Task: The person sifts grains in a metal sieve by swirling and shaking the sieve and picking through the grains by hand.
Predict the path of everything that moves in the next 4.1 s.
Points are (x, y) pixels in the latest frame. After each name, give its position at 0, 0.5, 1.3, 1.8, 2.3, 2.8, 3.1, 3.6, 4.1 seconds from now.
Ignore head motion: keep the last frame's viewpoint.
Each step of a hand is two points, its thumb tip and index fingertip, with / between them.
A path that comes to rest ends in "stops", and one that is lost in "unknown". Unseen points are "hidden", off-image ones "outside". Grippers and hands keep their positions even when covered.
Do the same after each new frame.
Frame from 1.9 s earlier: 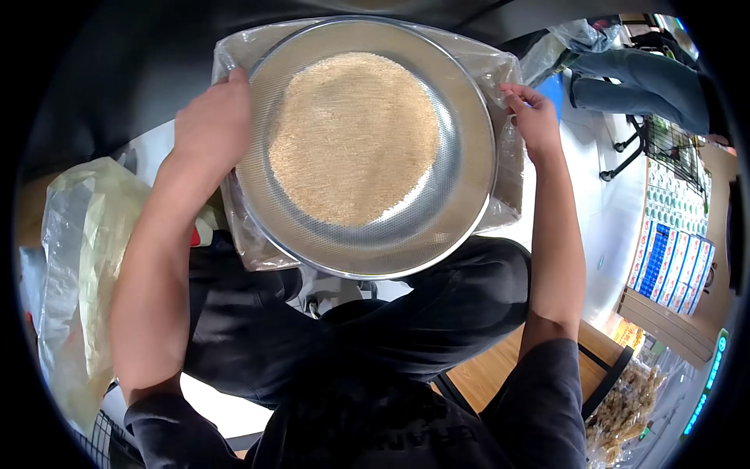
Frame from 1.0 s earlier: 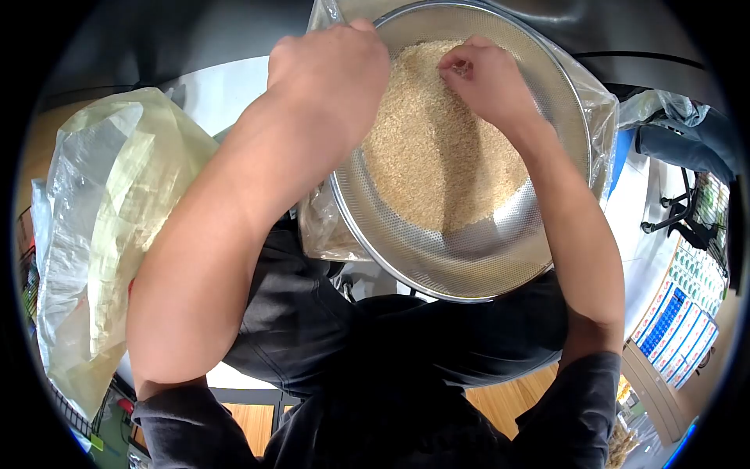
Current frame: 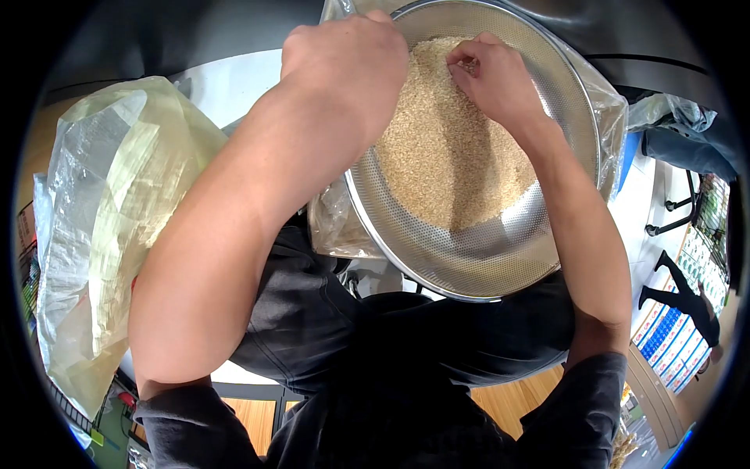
round metal mesh sieve with grains: (468, 144) (466, 143) (462, 143) (484, 150) (482, 151) (475, 152) (473, 151) stops
left hand: (353, 57)/(355, 47) (351, 77)/(350, 46) (351, 81)/(350, 50) (357, 53)/(357, 38) (352, 55)/(356, 35) (358, 62)/(364, 45) (361, 58)/(363, 42) (354, 55)/(356, 39) (356, 81)/(362, 63)
right hand: (456, 67)/(456, 62) (458, 70)/(457, 62) (466, 60)/(466, 54) (620, 121)/(611, 124) (604, 112)/(596, 106) (462, 77)/(458, 73) (459, 78)/(460, 72) stops

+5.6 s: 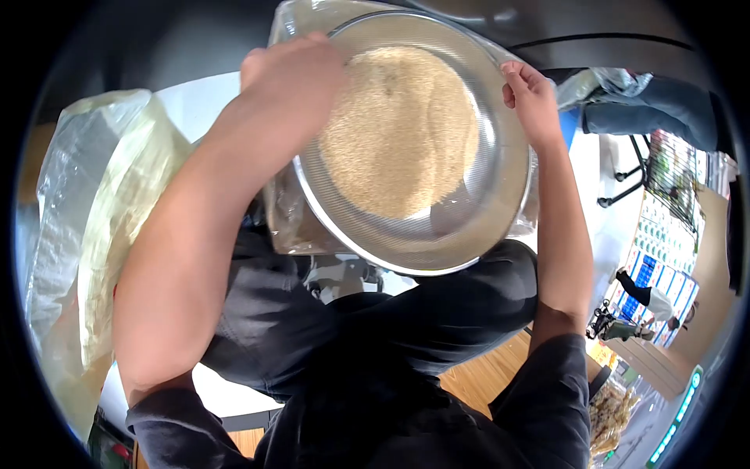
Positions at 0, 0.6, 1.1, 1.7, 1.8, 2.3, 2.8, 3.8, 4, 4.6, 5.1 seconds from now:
right hand: (504, 65)/(497, 71) (539, 84)/(530, 81) (525, 79)/(528, 80) (367, 89)/(348, 82) (370, 86)/(353, 79) (378, 78)/(360, 72) (408, 55)/(397, 47) (382, 72)/(381, 68) (354, 85)/(354, 75) (360, 79)/(356, 68) (359, 80)/(356, 70)

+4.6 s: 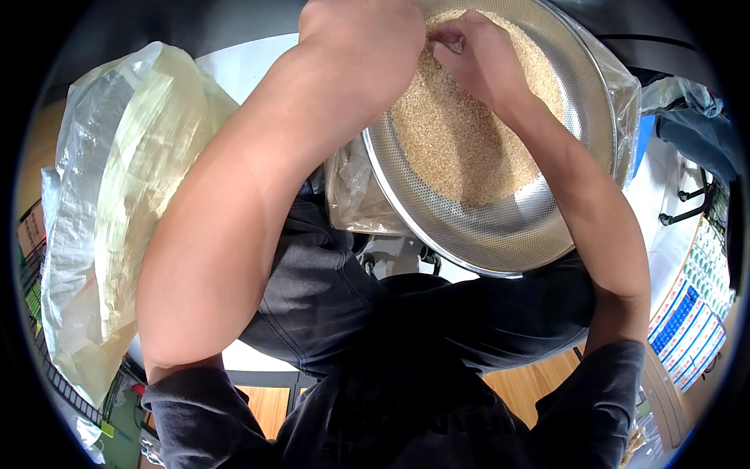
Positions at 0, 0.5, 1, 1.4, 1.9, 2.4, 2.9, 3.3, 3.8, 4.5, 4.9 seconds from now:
round metal mesh sieve with grains: (485, 120) (486, 119) (487, 123) (506, 127) (510, 129) (503, 125) (489, 122) (485, 122) (484, 121) (481, 119) (494, 123)
left hand: (377, 36)/(375, 18) (374, 34)/(369, 21) (379, 36)/(373, 24) (377, 21)/(371, 12) (374, 21)/(371, 10) (370, 27)/(371, 10) (376, 45)/(383, 34) (387, 37)/(381, 24) (380, 35)/(374, 21) (386, 43)/(383, 30) (381, 35)/(383, 22)
right hand: (439, 45)/(435, 33) (438, 46)/(435, 35) (500, 34)/(501, 43) (634, 113)/(626, 114) (639, 126)/(633, 121) (559, 72)/(554, 62) (440, 47)/(436, 37) (443, 46)/(437, 35) (441, 47)/(438, 36) (441, 39)/(442, 35) (597, 66)/(590, 69)

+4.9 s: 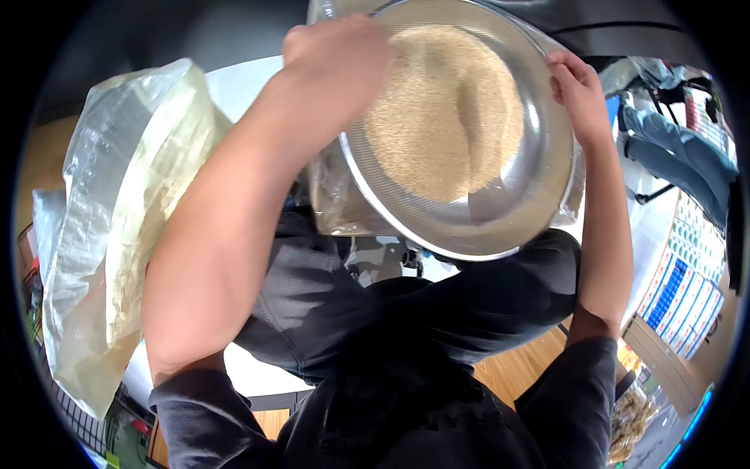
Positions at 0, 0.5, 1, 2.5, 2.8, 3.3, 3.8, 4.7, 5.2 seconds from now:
left hand: (352, 56)/(352, 44) (341, 49)/(340, 35) (340, 52)/(342, 35) (345, 50)/(336, 37) (345, 51)/(336, 40) (348, 52)/(340, 37) stops
right hand: (545, 60)/(539, 64) (594, 125)/(586, 123) (582, 110)/(574, 116) (417, 114)/(397, 130) (438, 158)/(426, 173) (406, 88)/(382, 108) (422, 85)/(402, 92) (405, 139)/(392, 146) (408, 137)/(402, 140)

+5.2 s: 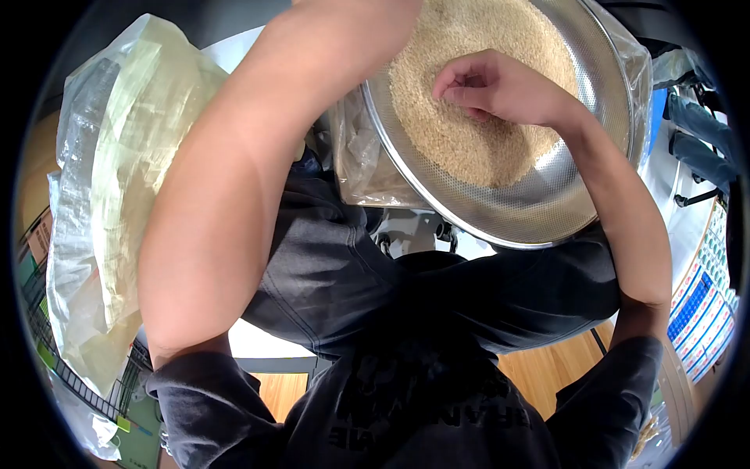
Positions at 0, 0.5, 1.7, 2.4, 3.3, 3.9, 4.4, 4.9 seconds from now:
left hand: outside outside outside outside outside (376, 20)/(378, 11) (383, 12)/(381, 10) (366, 4)/outside
right hand: (449, 99)/(442, 102) (451, 111)/(449, 102) (456, 106)/(459, 104) (451, 104)/(451, 101) (447, 104)/(456, 102) (459, 110)/(464, 99) (533, 102)/(525, 106) (595, 96)/(601, 112)

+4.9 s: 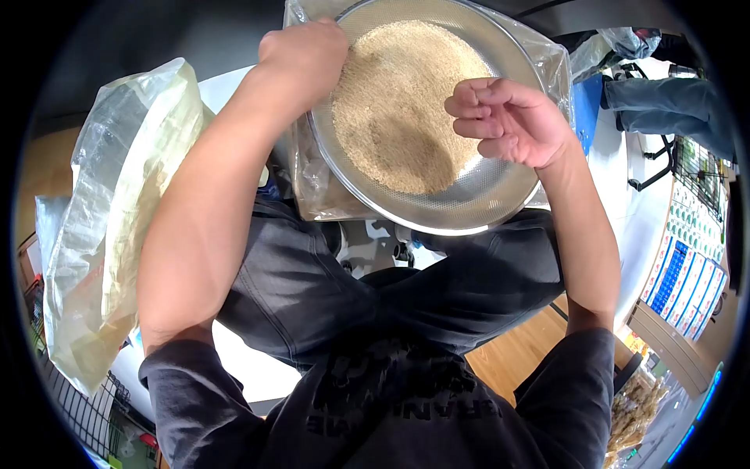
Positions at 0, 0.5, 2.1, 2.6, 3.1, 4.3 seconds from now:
round metal mesh sieve with grains: (427, 111) (424, 113) hidden hidden (403, 121) (434, 115)
right hand: (479, 92)/(488, 103) (441, 95)/(446, 111) unknown

